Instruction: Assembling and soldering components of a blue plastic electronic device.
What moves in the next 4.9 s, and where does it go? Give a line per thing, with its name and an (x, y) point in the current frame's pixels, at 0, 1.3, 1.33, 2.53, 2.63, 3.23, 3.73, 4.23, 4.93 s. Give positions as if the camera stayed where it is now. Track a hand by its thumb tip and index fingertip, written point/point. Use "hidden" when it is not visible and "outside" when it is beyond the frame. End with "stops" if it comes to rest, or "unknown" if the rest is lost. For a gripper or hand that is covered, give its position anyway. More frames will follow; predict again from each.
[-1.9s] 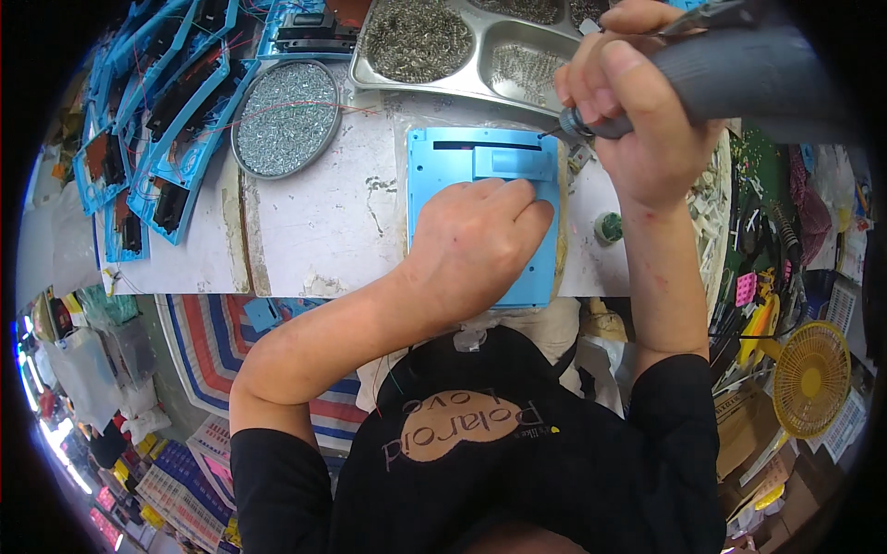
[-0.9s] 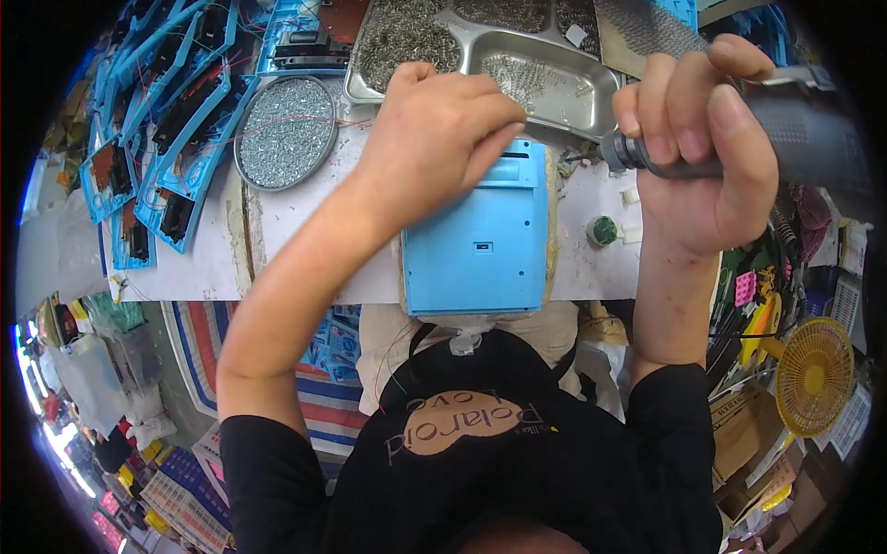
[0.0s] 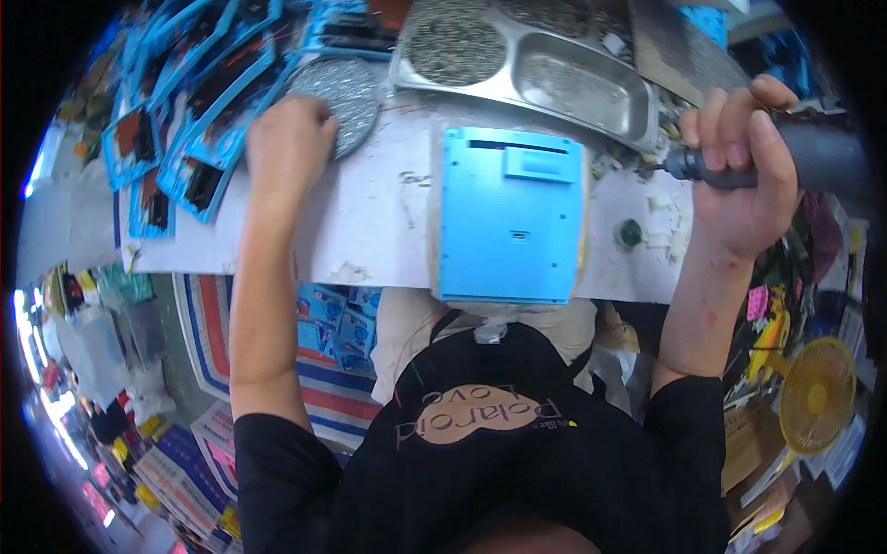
grey electric screwdriver: (804, 155) (796, 318) (794, 320) (723, 372) (699, 366) (694, 284) (711, 131) (690, 66) (541, 144)
left hand: (323, 118)/(313, 117) (510, 213)/(514, 261) (511, 214)/(516, 260) (518, 257)/(511, 249) (519, 261)/(515, 252) (521, 268)/(516, 257) (520, 273)/(513, 263) (524, 273)/(528, 253) (470, 233)/(469, 219)
right hand: (758, 133)/(742, 68) (764, 382)/(811, 279) (759, 384)/(807, 276) (597, 352)/(639, 325) (571, 333)/(606, 307) (570, 251)/(603, 230) (597, 110)/(616, 104) (614, 93)/(585, 50) (529, 255)/(484, 157)

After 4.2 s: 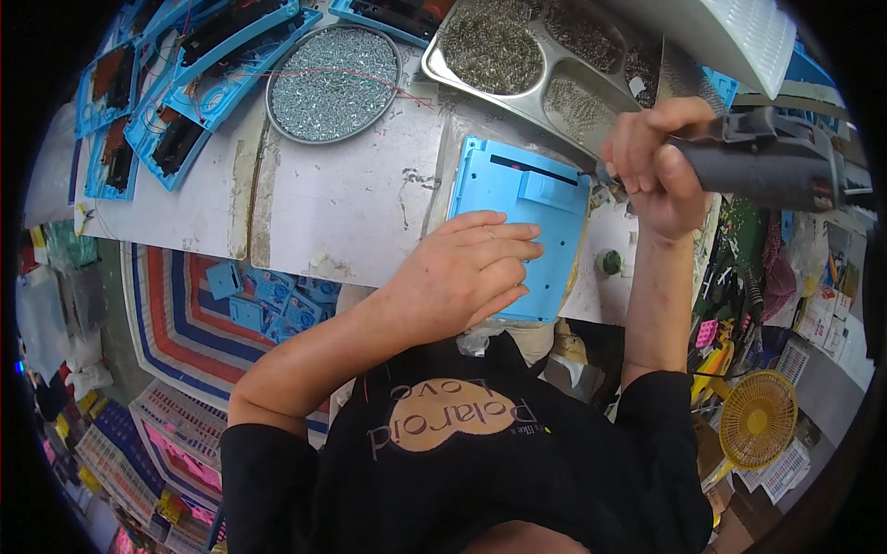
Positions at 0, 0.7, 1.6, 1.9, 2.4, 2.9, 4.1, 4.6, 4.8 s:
grey electric screwdriver: (741, 163) (658, 267) (687, 131) (665, 132) (649, 312) (573, 371) (556, 439) (760, 322) (750, 309)
left hand: (516, 291)/(525, 274) (477, 248)/(483, 236) (353, 100)/(335, 106) (403, 153)/(395, 145) (451, 241)/(451, 230) (415, 255)/(382, 263) (435, 285)/(469, 259) (515, 272)/(542, 252) (511, 276)/(536, 256)
right hand: (668, 161)/(652, 110) (664, 348)/(661, 262) (577, 116)/(592, 108) (500, 121)/(516, 107) (602, 326)/(559, 228) (411, 322)/(452, 282) (431, 396)/(457, 360) (709, 270)/(720, 239) (689, 281)/(686, 262)

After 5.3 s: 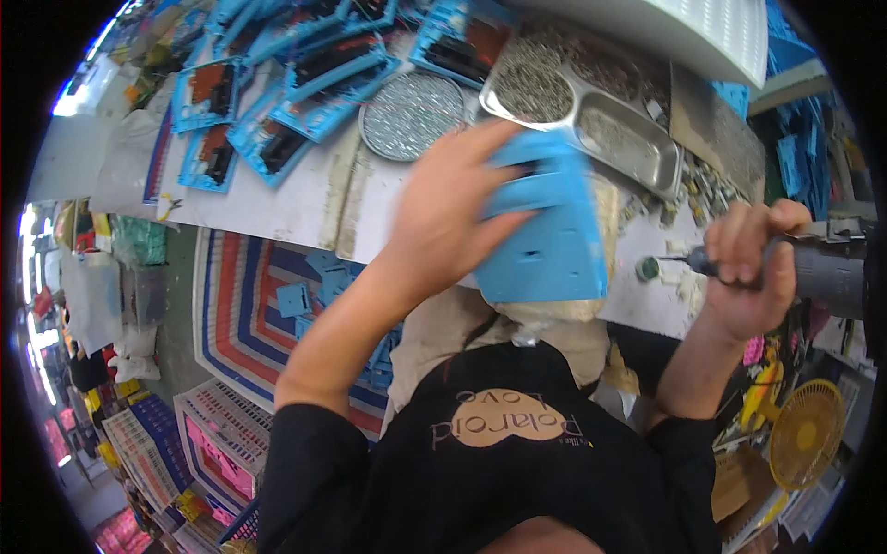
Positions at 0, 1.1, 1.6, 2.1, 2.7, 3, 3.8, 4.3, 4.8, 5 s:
grey electric screwdriver: (811, 270) (806, 148) (698, 28) (698, 28) (698, 28) (698, 28) (698, 28) (698, 28) (698, 28) hidden
blue plastic device casing: hidden outside (551, 192) (549, 240) (555, 235) stops
small round black speaker: hidden hidden hidden hidden hidden hidden hidden hidden (685, 140) (613, 259)
left hand: (520, 214)/(510, 170) outside (478, 202)/(484, 183) (499, 256)/(486, 200) (522, 267)/(517, 201) (532, 341)/(553, 324) (487, 313)/(493, 297) (483, 318)/(492, 307) (478, 312)/(487, 301) (486, 313)/(493, 299)
right hand: (785, 256)/(773, 206) (761, 166)/(785, 127) (648, 238)/(575, 188) (591, 252)/(601, 219) (593, 274)/(590, 254) (561, 361)/(554, 309) (516, 324)/(518, 301) unknown

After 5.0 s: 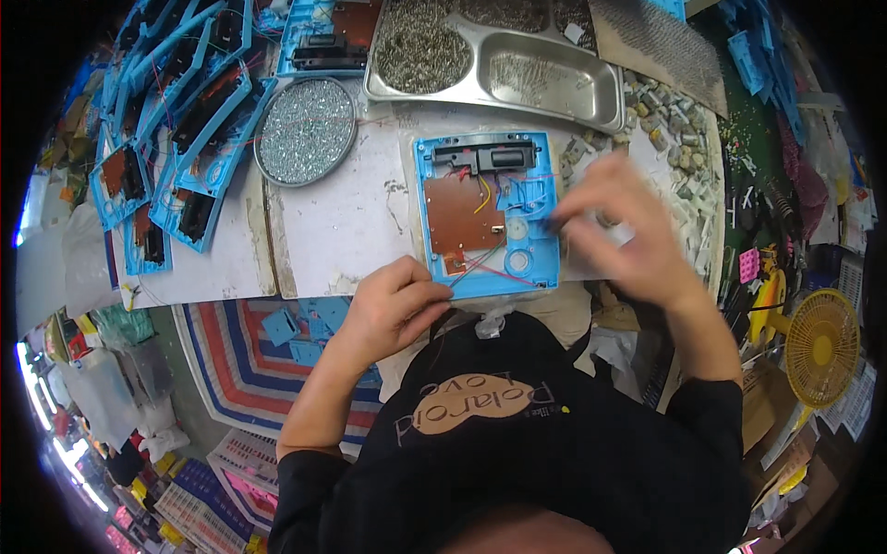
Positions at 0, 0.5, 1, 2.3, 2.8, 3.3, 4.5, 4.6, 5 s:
small round black speaker: (552, 224) (516, 261) stops
white plastic latch piece: hidden hidden (638, 213) (554, 279) (597, 284) (616, 271) (545, 227) (538, 227) (523, 229)
left hand: (441, 309)/(442, 294) (438, 307)/(442, 293) (431, 310)/(435, 293) (490, 280)/(511, 267) (528, 262)/(537, 248) (528, 201)/(512, 193) (490, 211)/(487, 208) (491, 212)/(488, 208) (498, 216)/(493, 210)
right hand: (581, 218)/(576, 198) (531, 270)/(522, 255) (644, 219)/(641, 195) (565, 303)/(561, 267) (601, 310)/(595, 268) (623, 294)/(612, 255) (555, 244)/(551, 218) (550, 245)/(542, 218) (535, 246)/(532, 218)

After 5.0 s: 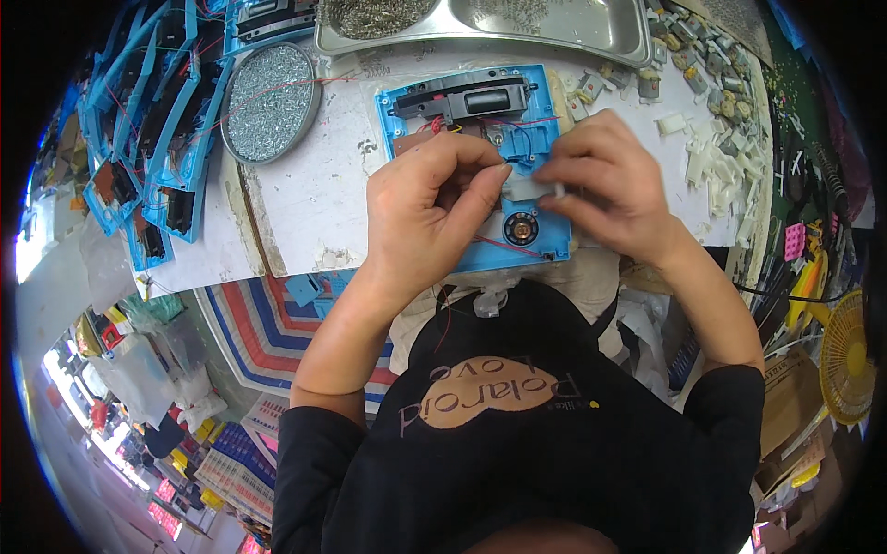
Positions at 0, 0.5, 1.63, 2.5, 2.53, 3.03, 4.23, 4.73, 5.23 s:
small grey and yellow part: hidden hidden (689, 203) (655, 164) (652, 164) (650, 167) (583, 237) (552, 269) (563, 260)
left hand: (497, 172)/(490, 165) (487, 178)/(479, 170) outside (675, 112)/(701, 99) (640, 160)/(669, 154) (522, 278)/(532, 267) (539, 255)/(543, 232) (519, 266)/(526, 254) (512, 267)/(517, 239)
right hand: (549, 207)/(542, 174) (538, 204)/(537, 179) (719, 244)/(711, 225) (664, 187)/(655, 143) (663, 186)/(652, 143) (663, 193)/(646, 154) (558, 255)/(584, 169) (567, 287)/(563, 267) (577, 279)/(575, 262)

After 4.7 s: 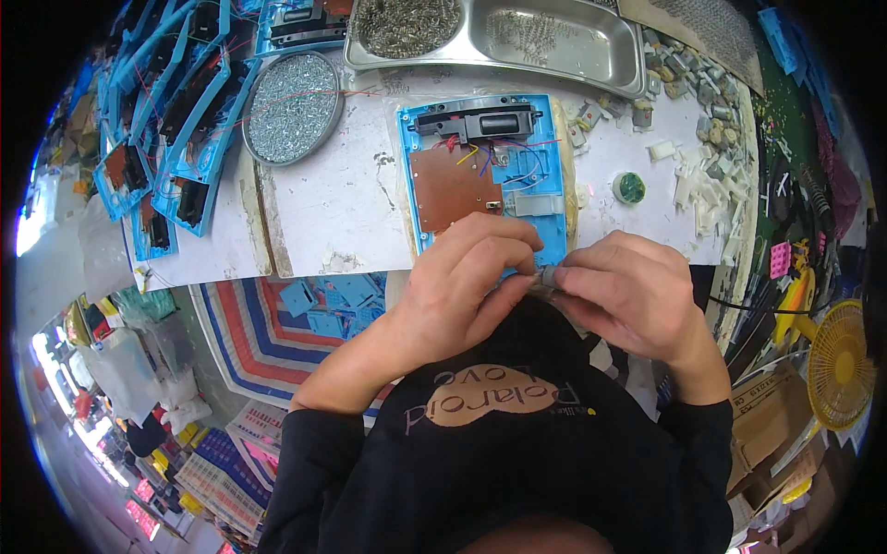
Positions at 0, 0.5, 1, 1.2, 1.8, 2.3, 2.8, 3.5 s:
small grey and yellow part: (549, 278) (559, 271) (615, 209) (554, 178) (534, 167) (517, 158) (512, 157) hidden
left hand: (518, 276)/(526, 262) (512, 276)/(518, 249) (510, 233)/(516, 219) (496, 240)/(508, 220) (498, 246)/(509, 227) (491, 170)/(494, 147) (429, 174)/(423, 168) (478, 205)/(473, 194)
right hand: (562, 296)/(560, 273) (571, 289)/(570, 271) (617, 233)/(624, 201) (562, 188)/(564, 155) (554, 174)/(547, 146) (531, 163)/(524, 135) (522, 195)/(517, 179) (512, 165)/(506, 153)

